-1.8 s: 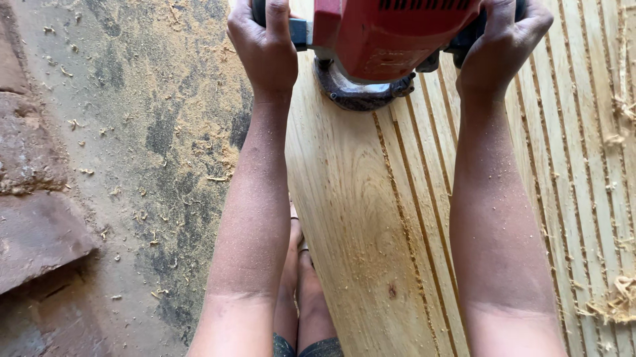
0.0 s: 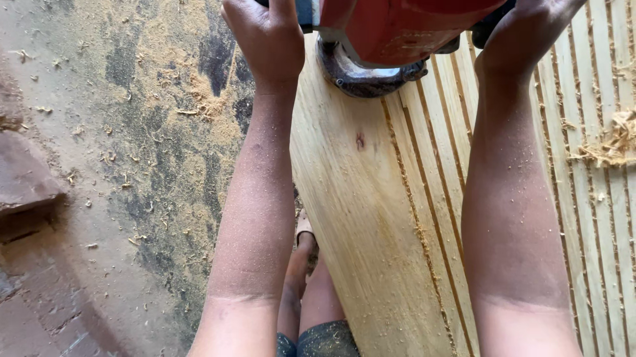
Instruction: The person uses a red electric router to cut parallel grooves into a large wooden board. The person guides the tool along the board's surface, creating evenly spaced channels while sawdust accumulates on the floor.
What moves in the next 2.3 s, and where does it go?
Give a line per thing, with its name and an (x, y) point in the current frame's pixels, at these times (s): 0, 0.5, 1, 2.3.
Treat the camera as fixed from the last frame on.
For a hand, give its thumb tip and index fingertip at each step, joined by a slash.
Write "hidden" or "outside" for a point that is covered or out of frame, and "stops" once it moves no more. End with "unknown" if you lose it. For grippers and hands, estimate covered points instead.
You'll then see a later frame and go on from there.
red electric router: (396, 32) (409, 70) (424, 134) (447, 194)
left hand: outside (293, 26)/(284, 38) (319, 95)/(318, 107) (355, 192)/(354, 193)

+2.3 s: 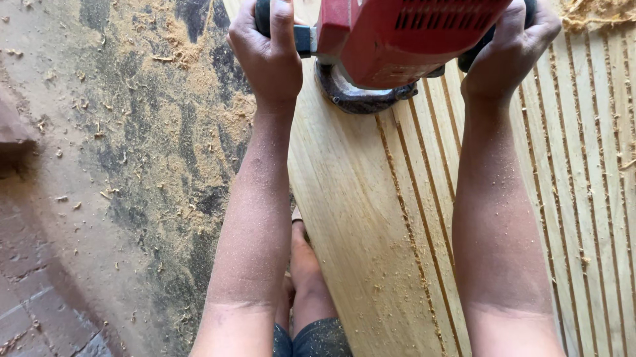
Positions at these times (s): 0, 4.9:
red electric router: (397, 46) outside
left hand: outside/(289, 22) outside

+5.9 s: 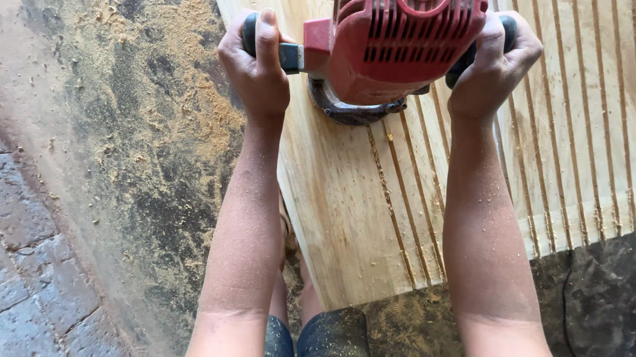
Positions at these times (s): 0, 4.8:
red electric router: (388, 58) (430, 210)
right hand: (493, 18)/(485, 38) (543, 212)/(531, 198)

